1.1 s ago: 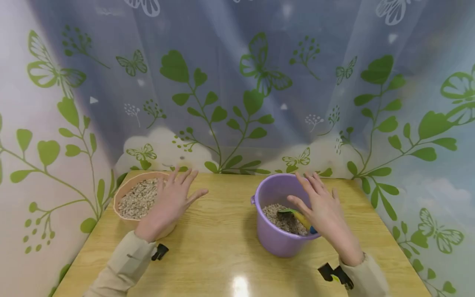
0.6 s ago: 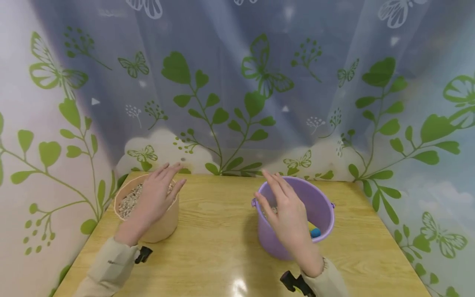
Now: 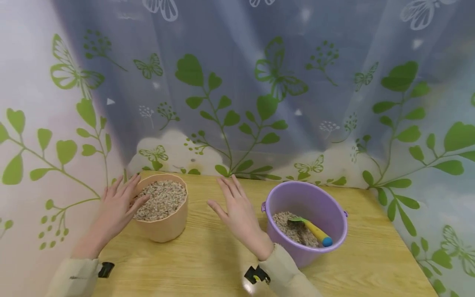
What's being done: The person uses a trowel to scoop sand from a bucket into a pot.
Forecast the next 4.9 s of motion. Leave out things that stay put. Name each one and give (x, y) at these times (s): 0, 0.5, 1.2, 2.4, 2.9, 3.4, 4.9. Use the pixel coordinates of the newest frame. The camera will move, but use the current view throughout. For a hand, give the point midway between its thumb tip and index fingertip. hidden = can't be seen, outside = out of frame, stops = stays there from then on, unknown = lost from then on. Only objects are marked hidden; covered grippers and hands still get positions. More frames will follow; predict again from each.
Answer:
peach flower pot: (160, 209) (160, 209) (160, 208) (158, 209) (162, 209) (171, 212) (191, 216)
left hand: (149, 183) (142, 190) (140, 190) (141, 191) (145, 192) (155, 194) (174, 199)
right hand: (215, 187) (189, 190) (179, 191) (180, 192) (183, 193) (193, 195) (212, 201)

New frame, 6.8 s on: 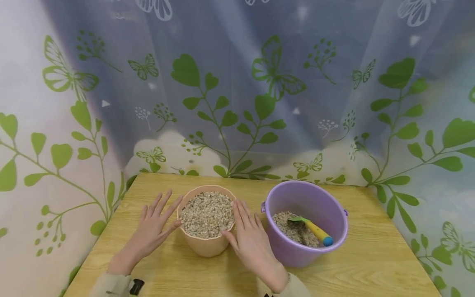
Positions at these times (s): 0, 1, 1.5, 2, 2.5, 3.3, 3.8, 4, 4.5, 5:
peach flower pot: (207, 220) (220, 223) (223, 223) (225, 223) (227, 222) stops
green trowel with yellow and blue handle: (310, 226) (310, 226) (310, 226) (310, 226) (310, 226) (310, 226) (304, 221) (306, 220) (310, 212) (315, 209)
left hand: (185, 206) (199, 211) (202, 212) (203, 212) (206, 211) (210, 206) (210, 206) (211, 206) (212, 205) (240, 199)
right hand: (229, 213) (243, 220) (247, 222) (248, 221) (249, 222) (297, 203) (310, 224) (314, 216) (314, 206) (320, 200)

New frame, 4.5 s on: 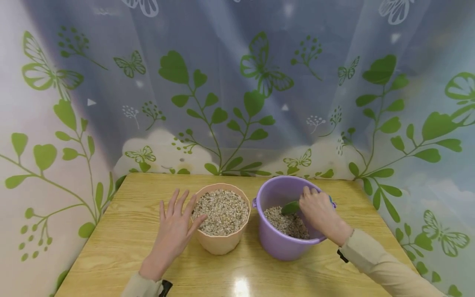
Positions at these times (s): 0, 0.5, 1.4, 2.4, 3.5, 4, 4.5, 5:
green trowel with yellow and blue handle: (299, 205) (304, 203) (300, 199) (301, 200) (300, 201) (292, 213) (291, 212) (297, 204)
left hand: (204, 203) (231, 195) (267, 202) stops
right hand: (304, 200) (309, 194) (302, 191) (305, 192) (300, 195) (291, 208) (291, 204) (299, 199)

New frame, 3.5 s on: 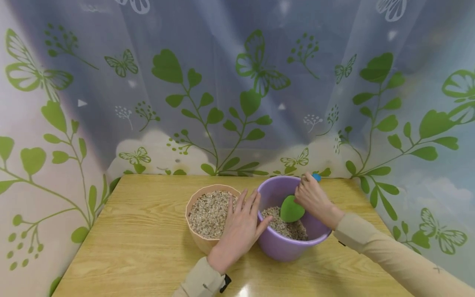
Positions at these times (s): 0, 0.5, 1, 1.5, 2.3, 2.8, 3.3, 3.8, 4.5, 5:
green trowel with yellow and blue handle: (298, 202) (290, 215) (289, 213) (295, 205) (303, 200) (301, 200) (301, 200) (298, 192) (256, 185) (239, 189)
right hand: (298, 195) (289, 208) (289, 204) (297, 199) (307, 199) (304, 196) (305, 195) (301, 189) (260, 181) (245, 184)

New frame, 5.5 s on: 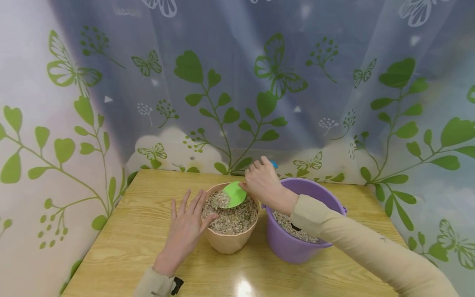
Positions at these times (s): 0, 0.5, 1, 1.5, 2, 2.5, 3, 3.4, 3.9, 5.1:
green trowel with yellow and blue handle: (244, 188) (254, 179) (288, 177) (320, 201) (318, 204) (312, 208) (308, 213) (307, 215) (303, 220) (317, 206)
left hand: (213, 200) (213, 200) (214, 201) (241, 199) (278, 207) unknown
right hand: (248, 181) (257, 173) (293, 173) (321, 193) (313, 186) (306, 195) (303, 203) (302, 205) (299, 210) (318, 201)

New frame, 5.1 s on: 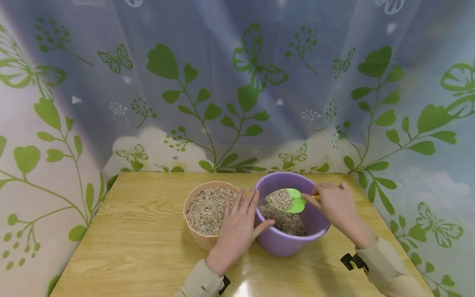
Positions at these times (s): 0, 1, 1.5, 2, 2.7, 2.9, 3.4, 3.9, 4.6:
green trowel with yellow and blue handle: (302, 200) (305, 200) (302, 194) (293, 187) (249, 187) (243, 189) (239, 196) (248, 193) (260, 179)
left hand: (264, 202) (253, 198) (205, 197) (197, 205) stops
right hand: (304, 195) (306, 197) (304, 191) (294, 184) (252, 183) (245, 185) (242, 190) (249, 186) (264, 173)

